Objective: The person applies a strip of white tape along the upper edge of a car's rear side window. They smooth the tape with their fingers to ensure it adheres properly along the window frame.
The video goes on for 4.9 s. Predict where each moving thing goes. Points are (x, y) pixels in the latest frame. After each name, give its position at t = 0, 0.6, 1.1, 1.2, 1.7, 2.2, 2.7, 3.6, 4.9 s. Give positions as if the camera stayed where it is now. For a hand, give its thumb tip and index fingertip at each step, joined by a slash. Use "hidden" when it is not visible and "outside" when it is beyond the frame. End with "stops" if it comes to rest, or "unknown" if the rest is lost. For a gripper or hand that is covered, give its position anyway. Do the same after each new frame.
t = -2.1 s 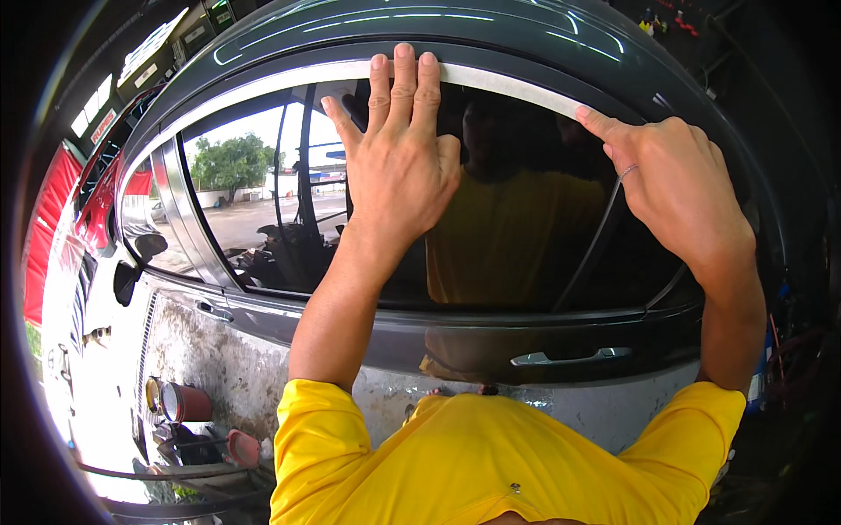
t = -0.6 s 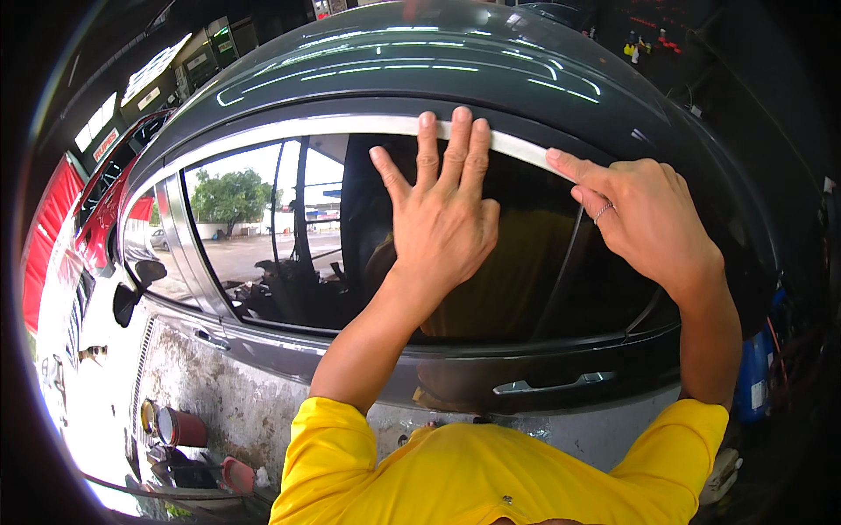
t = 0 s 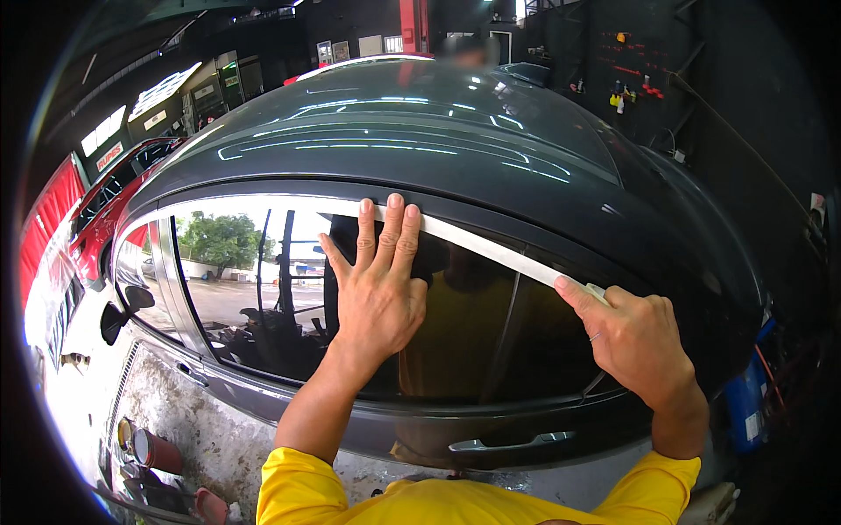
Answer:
left hand: (399, 283)/(411, 206) (420, 285)/(419, 211) (430, 287)/(427, 213) unknown
right hand: (586, 313)/(561, 282) (590, 295)/(564, 267) (595, 286)/(570, 259) (594, 286)/(570, 260) (590, 288)/(566, 262) (586, 295)/(564, 269) (582, 299)/(561, 268) (584, 297)/(562, 269) (596, 308)/(564, 267)

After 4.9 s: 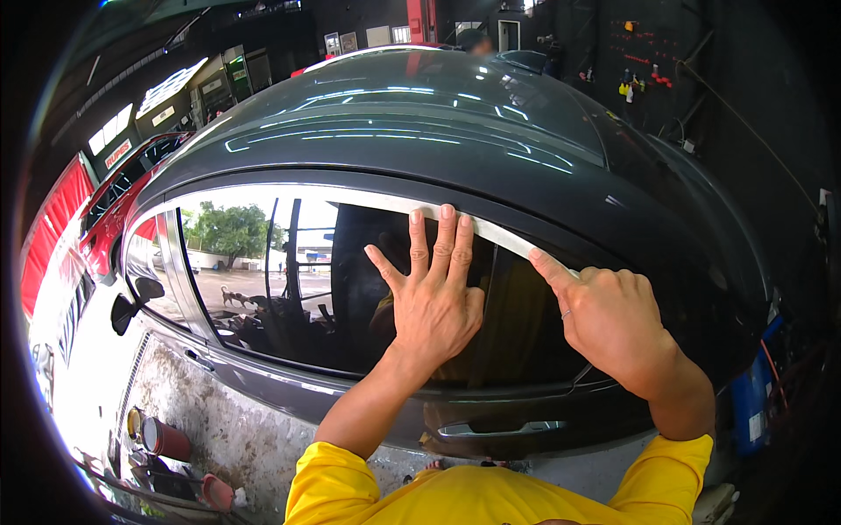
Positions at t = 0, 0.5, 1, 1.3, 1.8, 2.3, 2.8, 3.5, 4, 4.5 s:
left hand: (461, 289)/(462, 218) (468, 288)/(481, 222) (483, 292)/(487, 225) (494, 296)/(501, 226) (487, 293)/(492, 227) (480, 295)/(483, 230) (482, 299)/(491, 229) (489, 303)/(503, 236) (483, 303)/(501, 237) unknown
right hand: (576, 295)/(542, 253) (567, 278)/(545, 248) (565, 278)/(544, 249) (570, 281)/(543, 248) (578, 286)/(555, 257) (613, 318)/(598, 292) (615, 312)/(598, 286) (608, 309)/(594, 286) (605, 313)/(592, 288) (607, 316)/(593, 292)

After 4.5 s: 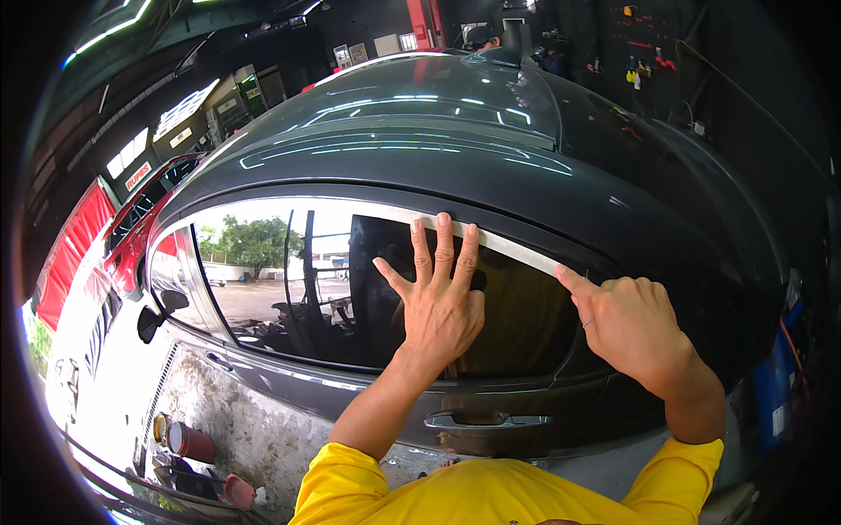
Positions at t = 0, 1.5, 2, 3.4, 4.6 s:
right hand: (583, 300)/(569, 274) (584, 287)/(568, 267) (585, 291)/(564, 269) (623, 331)/(611, 303) (632, 320)/(609, 291)

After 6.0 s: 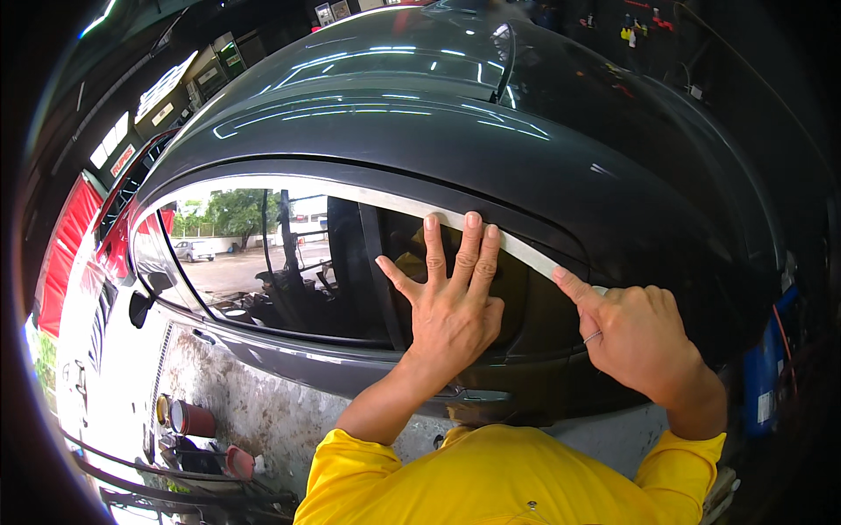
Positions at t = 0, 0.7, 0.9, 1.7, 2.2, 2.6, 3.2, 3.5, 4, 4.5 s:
roll of white masking tape: (599, 293) (604, 285) (606, 287) (606, 279) (605, 279) (606, 280) (605, 284) (606, 284) (607, 309) (613, 296)
left hand: (483, 295)/(492, 227) (485, 298)/(504, 232) (486, 298)/(503, 232) (497, 307)/(511, 236) (514, 315)/(528, 246) (491, 304)/(509, 241) (491, 295)/(513, 239) (493, 295)/(518, 241) (488, 298)/(520, 239) (491, 303)/(511, 236)
right hand: (588, 311)/(564, 274) (592, 307)/(567, 268) (595, 311)/(565, 270) (604, 302)/(565, 260) (601, 302)/(565, 261) (599, 304)/(563, 261) (598, 307)/(566, 264) (601, 306)/(567, 261) (586, 328)/(571, 292) (595, 310)/(583, 280)

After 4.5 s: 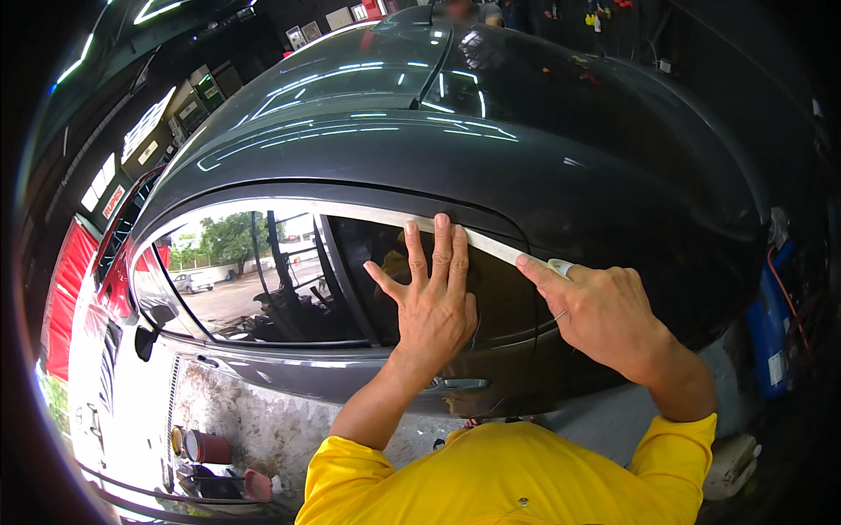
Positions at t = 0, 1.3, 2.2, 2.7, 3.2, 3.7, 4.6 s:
roll of white masking tape: (561, 270) (569, 298) (560, 302) (567, 308) (553, 312) (560, 307) (570, 283)
left hand: (450, 293)/(456, 228) (457, 296)/(452, 227) (427, 329)/(398, 275) (383, 372)/(377, 349) (418, 356)/(421, 335) (436, 328)/(425, 282) (464, 289)/(460, 227)
right hand: (544, 287)/(528, 258) (575, 304)/(567, 263) (574, 309)/(567, 283) (575, 324)/(570, 294) (555, 340)/(556, 317) (562, 334)/(562, 310) (579, 303)/(575, 278)

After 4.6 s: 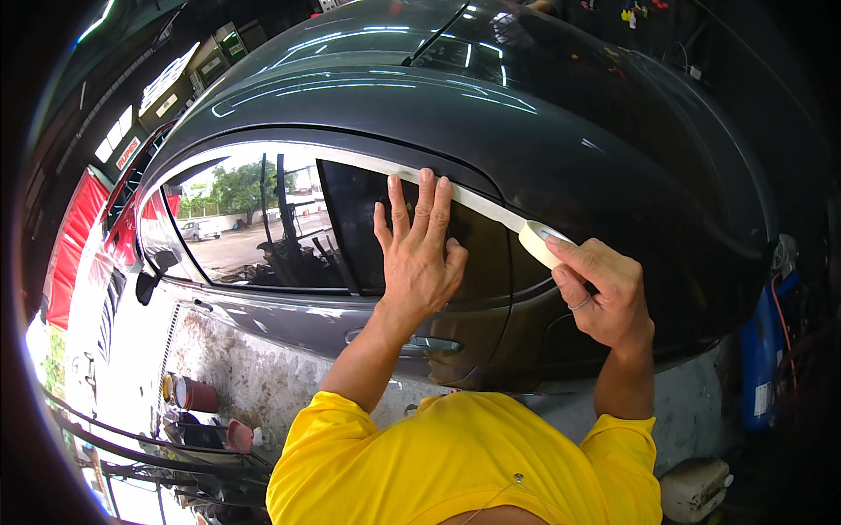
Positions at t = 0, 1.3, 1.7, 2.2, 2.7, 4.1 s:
roll of white masking tape: (547, 245) (586, 248) hidden hidden hidden hidden
left hand: (445, 243)/(445, 178) (451, 252)/(448, 181) (455, 263)/(457, 184) (473, 262)/(477, 190) (440, 239)/(448, 177) (475, 252)/(494, 193)
right hand: (555, 268)/(551, 239) (579, 261)/(554, 227) (578, 254)/(556, 223) (574, 243)/(553, 225) (576, 246)/(555, 229) (583, 266)/(556, 232)

